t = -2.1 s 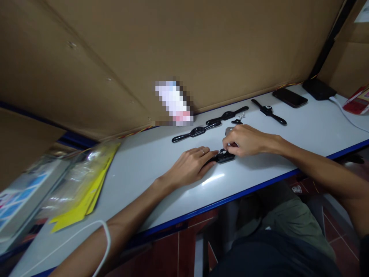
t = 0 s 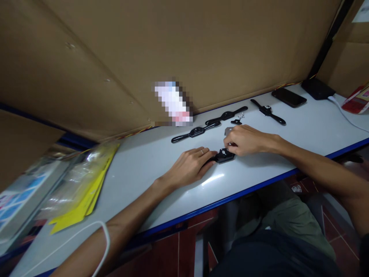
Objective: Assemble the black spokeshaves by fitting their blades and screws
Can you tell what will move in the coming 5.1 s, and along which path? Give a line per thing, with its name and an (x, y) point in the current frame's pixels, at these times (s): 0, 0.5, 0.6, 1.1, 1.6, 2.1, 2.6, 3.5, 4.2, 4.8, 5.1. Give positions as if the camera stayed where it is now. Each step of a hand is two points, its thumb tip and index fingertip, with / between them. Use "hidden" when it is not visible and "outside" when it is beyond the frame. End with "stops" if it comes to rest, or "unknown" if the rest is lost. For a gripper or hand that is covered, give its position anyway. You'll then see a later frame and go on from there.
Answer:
right hand: (234, 147)/(233, 153) (234, 147)/(232, 153) (233, 147)/(233, 153) (233, 146)/(226, 150) (233, 146)/(225, 154) (232, 149)/(221, 158) (233, 149)/(226, 158) (232, 149)/(220, 157) (233, 147)/(228, 153) stops

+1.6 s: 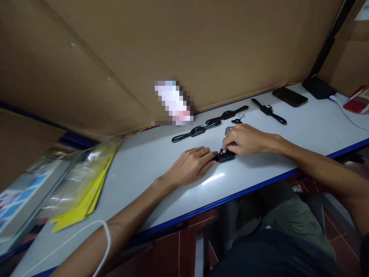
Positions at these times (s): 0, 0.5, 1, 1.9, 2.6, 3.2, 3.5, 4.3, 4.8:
right hand: (234, 145)/(226, 153) (232, 149)/(221, 157) (233, 148)/(226, 158) (232, 148)/(221, 156) (233, 147)/(229, 153) (233, 147)/(230, 152) (229, 149)/(229, 151) (222, 150)/(224, 147) (221, 145)/(228, 146)

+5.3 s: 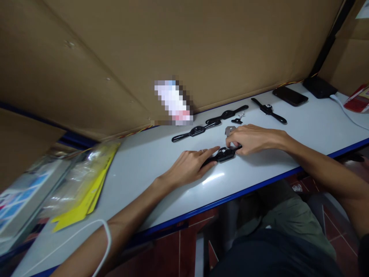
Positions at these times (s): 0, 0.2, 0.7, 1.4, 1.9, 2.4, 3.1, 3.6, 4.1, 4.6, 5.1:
black spokeshave: (224, 155) (225, 155) (225, 155) (248, 107) (259, 110) stops
black spokeshave: (197, 131) (197, 131) (197, 131) (198, 131) (197, 131) (198, 132) (211, 147) (227, 160) stops
slotted steel blade: (229, 131) (229, 131) (229, 131) (229, 131) (229, 131) (229, 131) (229, 131) (232, 132) (236, 130) (234, 131) (228, 154)
silver thumb screw: (224, 149) (224, 149) (224, 151) (250, 104) hidden hidden hidden hidden hidden hidden (261, 109)
left hand: (214, 161)/(218, 148) (214, 161)/(218, 148) (215, 161)/(218, 149) (200, 143)/(200, 128) (194, 141)/(193, 128) (192, 140)/(194, 131) (200, 150)/(210, 144) (213, 161)/(221, 155) (213, 161)/(220, 157) stops
right hand: (241, 150)/(234, 151) (241, 150)/(236, 151) (239, 155)/(240, 153) (257, 114)/(258, 115) (264, 117)/(264, 114) (259, 113)/(260, 111) (249, 121)/(248, 121) (238, 136)/(236, 130) (241, 134)/(232, 130) (236, 134)/(230, 131) (224, 151)/(227, 149)

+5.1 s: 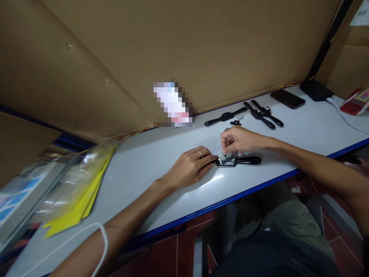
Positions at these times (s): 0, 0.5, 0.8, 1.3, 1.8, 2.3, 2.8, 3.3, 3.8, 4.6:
right hand: (223, 153)/(226, 151) (227, 148)/(228, 149) (227, 147)/(227, 148) (227, 150)/(228, 151) (228, 147)/(230, 150) (227, 151)/(232, 154) (228, 151)/(232, 154) (229, 152)/(232, 154) (228, 152)/(232, 155) (246, 134)/(247, 134)

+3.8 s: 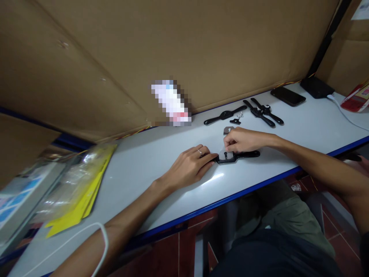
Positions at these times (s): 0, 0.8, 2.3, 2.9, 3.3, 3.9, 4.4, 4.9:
black blade clamp cap: hidden (250, 139) (226, 154) stops
silver thumb screw: hidden hidden hidden hidden hidden hidden (246, 117) (248, 129)
right hand: (228, 150)/(231, 154) (245, 132)/(246, 132) (224, 150)/(229, 152) (223, 149)/(228, 152) (239, 114)/(240, 117) (253, 123)/(238, 110) (251, 117)/(245, 114) unknown

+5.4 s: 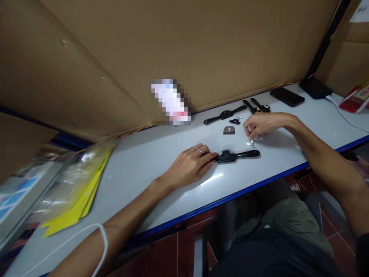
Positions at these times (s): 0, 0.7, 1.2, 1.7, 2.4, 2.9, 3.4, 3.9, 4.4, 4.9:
silver thumb screw: (251, 142) (236, 138) (221, 152) stops
right hand: (250, 137)/(250, 138) (240, 139)/(236, 143) (224, 152)/(226, 154) (224, 152)/(227, 154) (224, 150)/(226, 152) (223, 152)/(224, 154) (224, 152)/(226, 155) (224, 152)/(225, 154) (224, 148)/(232, 150) (219, 152)/(233, 157)

